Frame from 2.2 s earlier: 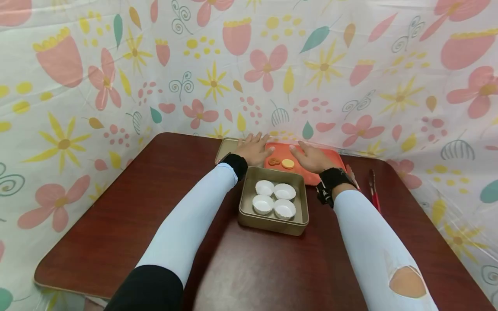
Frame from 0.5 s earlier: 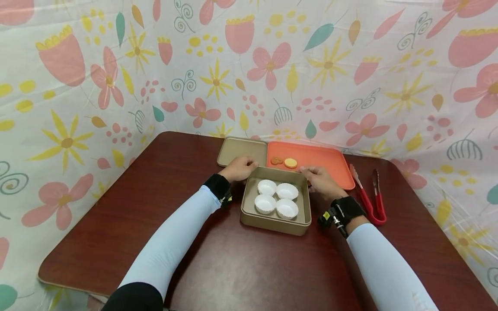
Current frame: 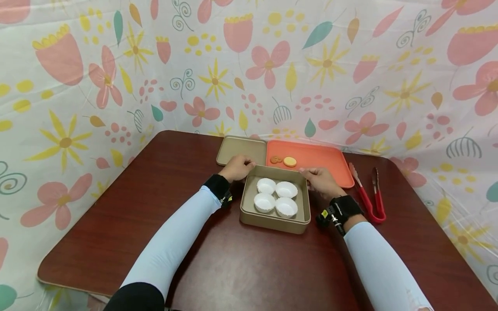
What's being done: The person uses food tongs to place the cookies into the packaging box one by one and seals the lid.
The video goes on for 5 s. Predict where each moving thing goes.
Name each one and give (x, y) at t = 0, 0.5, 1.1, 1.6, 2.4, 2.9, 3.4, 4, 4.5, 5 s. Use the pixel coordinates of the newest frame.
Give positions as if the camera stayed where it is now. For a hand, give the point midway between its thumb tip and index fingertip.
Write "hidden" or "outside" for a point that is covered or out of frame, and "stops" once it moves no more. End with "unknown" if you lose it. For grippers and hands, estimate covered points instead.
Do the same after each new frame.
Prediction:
gold square tin box: (275, 200) (275, 200) (275, 203) (276, 206) (275, 212) stops
white paper baking cup: (264, 202) (264, 202) (264, 206) (264, 210) (263, 217) stops
left hand: (263, 165) (263, 165) (263, 167) (263, 170) (262, 175) (259, 177) (255, 185) stops
right hand: (307, 171) (306, 172) (306, 174) (306, 177) (305, 182) (306, 183) (306, 183) (317, 172) (350, 169) (373, 183)

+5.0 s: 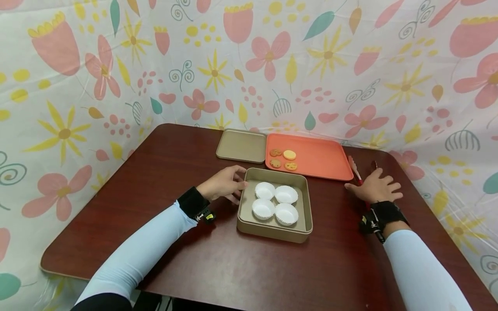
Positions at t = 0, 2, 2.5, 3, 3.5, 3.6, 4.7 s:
red-handled metal tongs: (364, 176) (369, 179) (369, 162) (341, 148) (319, 148) (314, 148) (299, 157)
right hand: (372, 177) (382, 183) (381, 166) (357, 157) (338, 159) (335, 159) (321, 168)

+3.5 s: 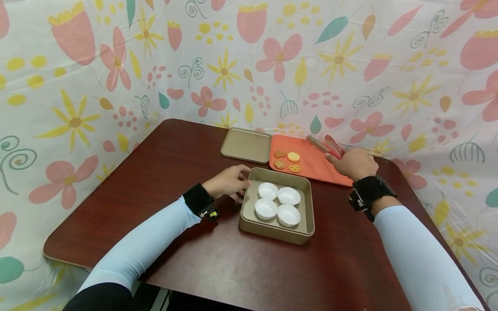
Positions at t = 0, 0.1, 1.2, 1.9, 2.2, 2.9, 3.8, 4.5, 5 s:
red-handled metal tongs: (331, 151) (327, 151) (312, 160) (312, 162) (311, 161) (313, 161) (325, 151) (315, 158) (309, 172)
round yellow cookie: (293, 156) (293, 156) (293, 156) (293, 156) (294, 156) (296, 154) (305, 139) (293, 144) (283, 159)
right hand: (344, 163) (340, 163) (326, 171) (324, 173) (324, 173) (327, 173) (341, 167) (339, 177) (333, 191)

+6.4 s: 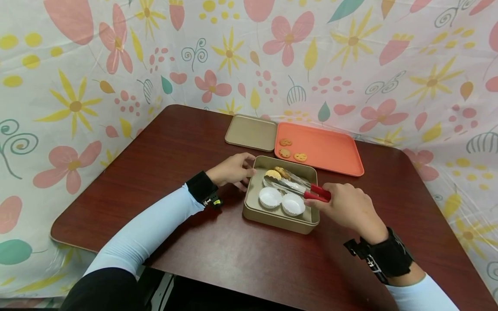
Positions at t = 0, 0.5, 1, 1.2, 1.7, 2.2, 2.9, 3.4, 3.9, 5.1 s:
red-handled metal tongs: (300, 187) (301, 185) (301, 179) (305, 174) (316, 159) (323, 157) (319, 160) (319, 161) (319, 162) (328, 153)
golden pretzel-shaped cookie: (300, 156) (300, 156) (300, 156) (300, 156) (300, 156) (300, 156) (300, 156) (300, 156) (301, 156) (314, 142)
right hand: (322, 204) (322, 202) (324, 199) (326, 193) (337, 179) (342, 173) (336, 174) (335, 176) (334, 177) (345, 170)

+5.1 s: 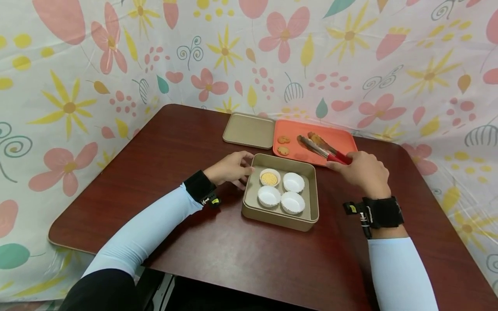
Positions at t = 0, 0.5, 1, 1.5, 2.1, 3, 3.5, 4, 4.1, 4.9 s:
red-handled metal tongs: (326, 150) (325, 149) (323, 157) (322, 169) (321, 177) (319, 176) (315, 155) (312, 140) (311, 139) (301, 141)
golden pretzel-shaped cookie: (311, 139) (306, 136) (301, 147) (300, 162) (299, 170) (291, 185) stops
right hand: (343, 167) (346, 166) (345, 173) (343, 178) (341, 183) (339, 185) (338, 172) (331, 156) (329, 154) (319, 152)

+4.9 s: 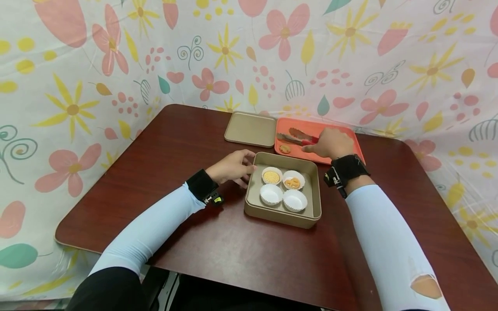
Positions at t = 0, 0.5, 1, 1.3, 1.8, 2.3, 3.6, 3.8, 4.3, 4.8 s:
red-handled metal tongs: (302, 139) (302, 140) (303, 140) (304, 138) (311, 132) (326, 139) (331, 186) (330, 189) stops
brown cookie: (286, 137) (286, 137) (288, 137) (290, 133) (296, 123) (306, 125) (300, 178) (298, 182) (298, 185) (291, 202)
white paper baking cup: (271, 194) (271, 194) (271, 194) (271, 194) (271, 194) (271, 194) (271, 194) (271, 194) (271, 194) (261, 189)
right hand: (320, 150) (319, 152) (321, 151) (322, 151) (330, 146) (351, 158) (354, 196) stops

